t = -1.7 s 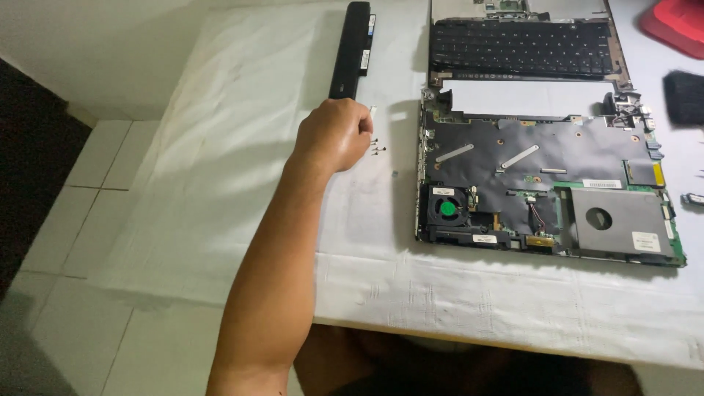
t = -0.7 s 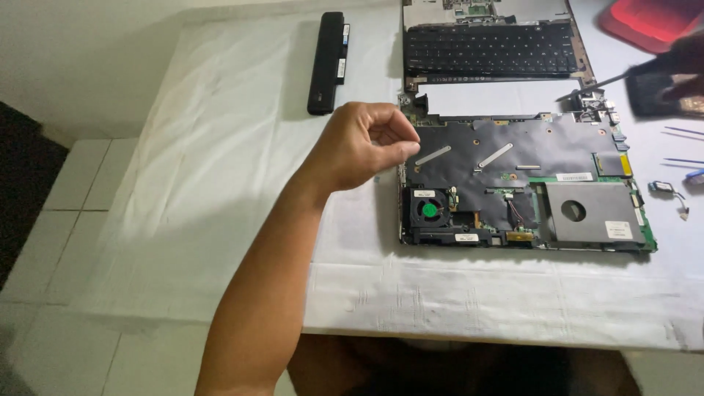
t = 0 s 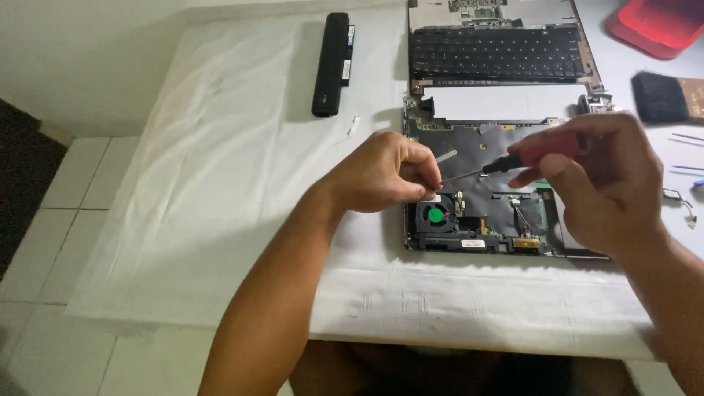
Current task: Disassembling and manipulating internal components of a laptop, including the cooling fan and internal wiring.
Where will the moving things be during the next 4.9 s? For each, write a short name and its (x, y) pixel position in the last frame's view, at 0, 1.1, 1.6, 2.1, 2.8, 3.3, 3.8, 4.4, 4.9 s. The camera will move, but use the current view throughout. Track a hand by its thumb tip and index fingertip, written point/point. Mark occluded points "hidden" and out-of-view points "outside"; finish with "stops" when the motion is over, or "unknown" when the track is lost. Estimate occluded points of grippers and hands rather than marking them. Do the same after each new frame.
red screwdriver with black cap: (526, 155) (509, 168) (505, 180) (506, 188) (503, 174) (473, 160) (466, 157) (456, 159) (446, 163)
small dark screw: (441, 184) (438, 195) (443, 199) (445, 210) (442, 193) (421, 187) hidden hidden hidden
left hand: (431, 199)/(439, 194) (430, 206)/(439, 196) (440, 207)/(440, 204) (435, 207)/(448, 212) (438, 203)/(439, 201) (412, 189)/(429, 189) (411, 194)/(427, 195) (414, 194)/(426, 190) (427, 189)/(432, 185)
right hand: (550, 163)/(563, 132) (525, 178)/(529, 149) (516, 196)/(515, 157) (511, 201)/(515, 162) (521, 188)/(519, 148) (486, 172)/(485, 133) (473, 169)/(472, 131) (459, 173)/(457, 136) (446, 173)/(440, 135)

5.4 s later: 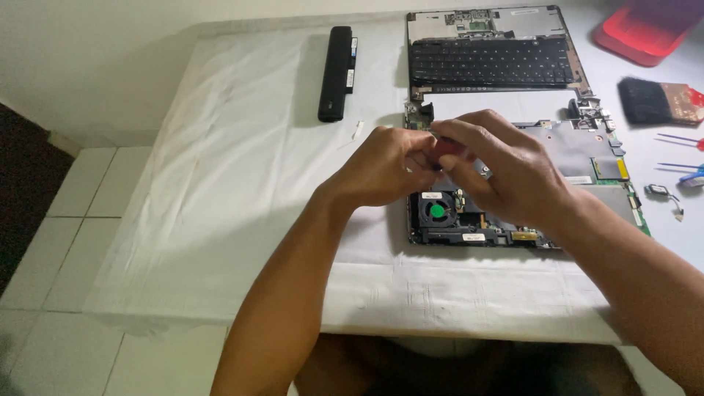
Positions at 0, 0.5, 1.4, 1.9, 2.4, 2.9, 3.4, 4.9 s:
left hand: (439, 178)/(445, 169) (441, 168)/(423, 170) (440, 183)/(438, 179) (441, 178)/(426, 176) (441, 180)/(443, 178) (431, 176)/(432, 174) (349, 151)/(359, 157) (405, 154)/(414, 152)
right hand: (444, 157)/(440, 127) (438, 152)/(439, 117) (440, 151)/(430, 112) (432, 149)/(435, 112) (441, 150)/(433, 128) (437, 148)/(439, 126) (450, 156)/(446, 125) (448, 160)/(439, 114)

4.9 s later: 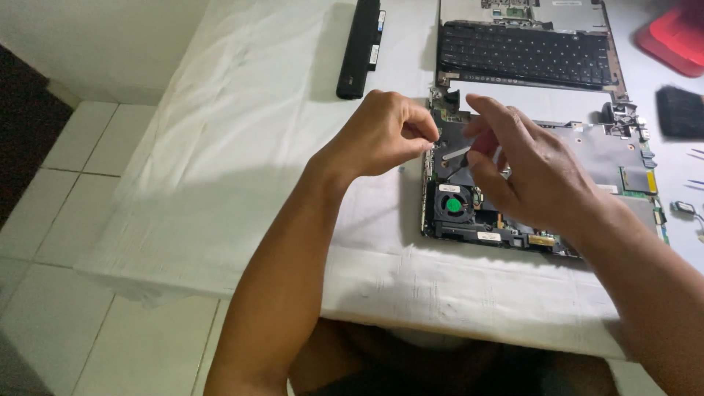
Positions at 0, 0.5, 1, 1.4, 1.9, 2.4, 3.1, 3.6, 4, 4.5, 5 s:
red screwdriver with black cap: (482, 146) (478, 144) (471, 147) (478, 143) (486, 134) (499, 140) (482, 184) (469, 196) (468, 197) (465, 198) (462, 200)
small dark screw: (436, 144) (443, 157) (441, 162) (440, 168) (440, 177) (439, 186) hidden hidden hidden hidden hidden
left hand: (427, 143)/(437, 142) (434, 154)/(442, 156) (423, 159)/(442, 167) (432, 185)/(440, 182) (424, 185)/(435, 177) (433, 189)/(440, 175) (427, 211)/(442, 207) (427, 213)/(450, 211) (434, 217)/(466, 206) (423, 216)/(460, 212) (438, 227)/(438, 219)
right hand: (474, 153)/(472, 103) (461, 156)/(467, 120) (465, 156)/(470, 124) (472, 154)/(485, 117) (485, 143)/(496, 99) (498, 154)/(517, 105) (487, 202)/(482, 165) (472, 216)/(467, 178) (474, 215)/(470, 178) (463, 217)/(460, 182) (450, 217)/(457, 185)

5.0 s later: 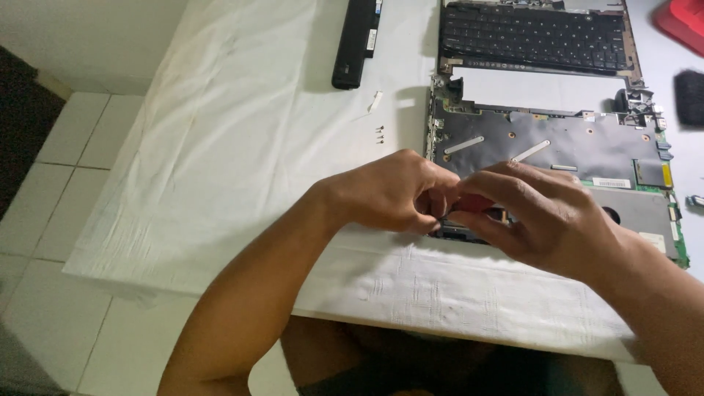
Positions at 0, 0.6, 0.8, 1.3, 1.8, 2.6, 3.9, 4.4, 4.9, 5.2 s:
red screwdriver with black cap: (469, 202) (468, 201) (452, 208) (457, 206) (467, 191) (457, 202) (467, 207) (467, 193) (473, 187) (520, 162)
left hand: (442, 231)/(442, 221) (459, 233)/(465, 226) (459, 239)/(454, 228) (458, 230)/(466, 225) (466, 224)/(473, 209) (454, 226)/(451, 231) (447, 229)/(454, 227) (449, 221)/(453, 223) (449, 222)/(456, 215) (447, 227)/(462, 203)
right hand: (455, 220)/(463, 187) (454, 222)/(464, 180) (459, 212)/(457, 187) (457, 201)/(448, 181) (443, 214)/(464, 185) (456, 210)/(441, 176) (440, 217)/(471, 198) (455, 213)/(465, 164) (480, 198)/(482, 163) (530, 186)/(569, 122)

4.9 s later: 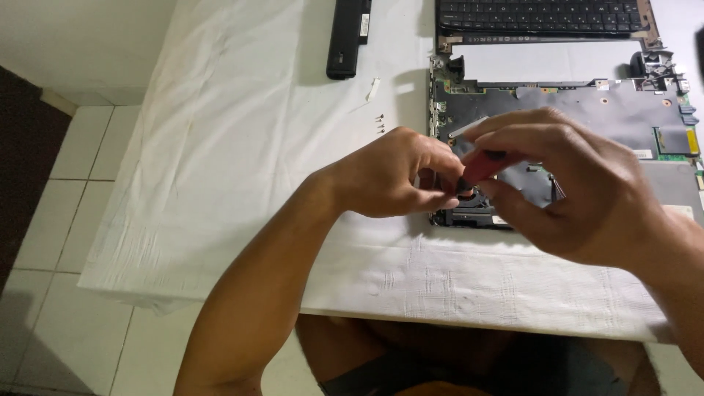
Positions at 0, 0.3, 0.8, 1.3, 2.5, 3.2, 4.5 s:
red screwdriver with black cap: (477, 168) (527, 138) (535, 139) (544, 164) (517, 178) (516, 185) (512, 177)
small dark screw: hidden (461, 185) (463, 187) (485, 202) hidden hidden hidden
left hand: (456, 207)/(462, 199) (454, 212)/(468, 186) (466, 200)/(464, 195) (477, 209)/(487, 203) (504, 207)/(514, 186) (511, 206)/(514, 190) (514, 201)/(522, 190)
right hand: (486, 180)/(485, 143) (538, 163)/(577, 90) (551, 165)/(590, 94) (539, 176)/(556, 133) (503, 193)/(515, 157) (489, 193)/(507, 166) (511, 185)/(499, 153)

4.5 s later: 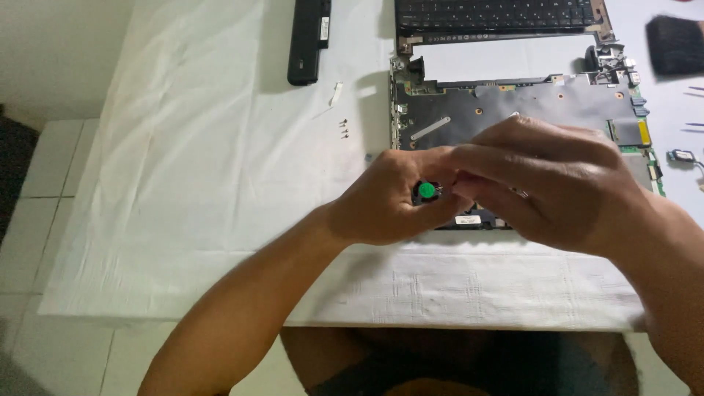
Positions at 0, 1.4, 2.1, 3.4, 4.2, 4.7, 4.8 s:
red screwdriver with black cap: (465, 179) (472, 175) (484, 178) (470, 171) (523, 110) (568, 74) (628, 44)
left hand: (469, 203)/(480, 191) (441, 197)/(461, 177) (431, 195)/(427, 187) (438, 192)/(447, 168) (323, 110)/(338, 106) (327, 113)/(332, 108) (330, 112)/(336, 107)
right hand: (465, 187)/(452, 156) (471, 187)/(453, 154) (480, 198)/(469, 176) (473, 190)/(458, 151) (520, 126)/(537, 58) (558, 76)/(591, 17) (607, 46)/outside

